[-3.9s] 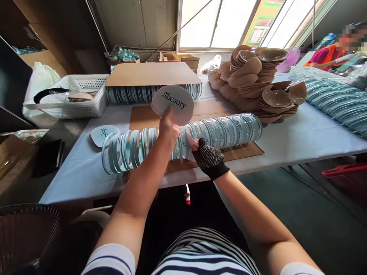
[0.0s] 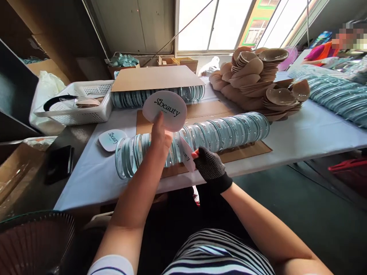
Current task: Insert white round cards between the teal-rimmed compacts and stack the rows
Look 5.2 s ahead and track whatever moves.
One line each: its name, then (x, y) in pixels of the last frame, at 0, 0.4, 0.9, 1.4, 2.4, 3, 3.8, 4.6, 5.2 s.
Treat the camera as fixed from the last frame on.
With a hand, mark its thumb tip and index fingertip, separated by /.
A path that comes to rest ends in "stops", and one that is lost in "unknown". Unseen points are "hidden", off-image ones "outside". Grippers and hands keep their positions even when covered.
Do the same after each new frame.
stack of white round cards: (165, 111) (164, 111) (166, 112) (172, 112) (185, 111) (162, 103) (147, 112) stops
white round card: hidden hidden hidden (184, 109) (207, 153) (219, 145) (199, 160) (194, 157) (168, 152)
left hand: (161, 111)/(158, 106) (162, 112)/(157, 106) (166, 112)/(162, 106) (173, 113)/(173, 111) (181, 108)/(180, 105) (155, 104)/(156, 100) (140, 112)/(136, 108) (140, 115)/(140, 108) (141, 114)/(139, 110)
right hand: (193, 152)/(193, 155) (186, 147)/(185, 149) (199, 138)/(193, 134) (193, 121)/(188, 113) (215, 153)/(213, 145) (225, 150)/(226, 136) (207, 164)/(203, 142) (209, 167)/(197, 150) (173, 153)/(173, 144)

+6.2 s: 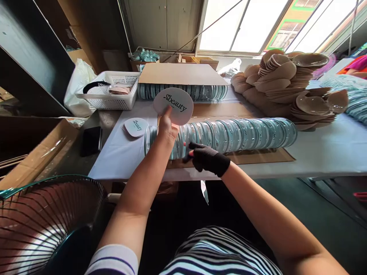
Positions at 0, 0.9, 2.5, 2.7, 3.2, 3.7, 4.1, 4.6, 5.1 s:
stack of white round cards: (173, 105) (164, 101) (156, 105) (155, 106) (141, 105) (129, 104) (129, 128) stops
white round card: hidden (203, 102) (174, 148) hidden hidden hidden hidden hidden hidden
white round card: hidden hidden hidden hidden (161, 105) (199, 114) (176, 160) (158, 149) hidden
left hand: (170, 104)/(165, 101) (163, 101)/(164, 95) (151, 104)/(150, 100) (150, 104)/(148, 100) unknown
right hand: (187, 151)/(182, 151) (210, 116)/(209, 104) (177, 144)/(177, 146) (174, 152)/(172, 153) (174, 120)/(175, 98) (206, 124)/(204, 122) (185, 167)/(179, 148) (158, 148)/(161, 144) (157, 159)/(155, 156)

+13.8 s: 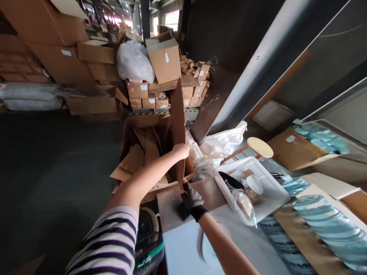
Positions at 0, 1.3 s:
brown cardboard sheet: (178, 134) (177, 148)
left hand: (191, 149)/(188, 148) (185, 167)/(182, 163)

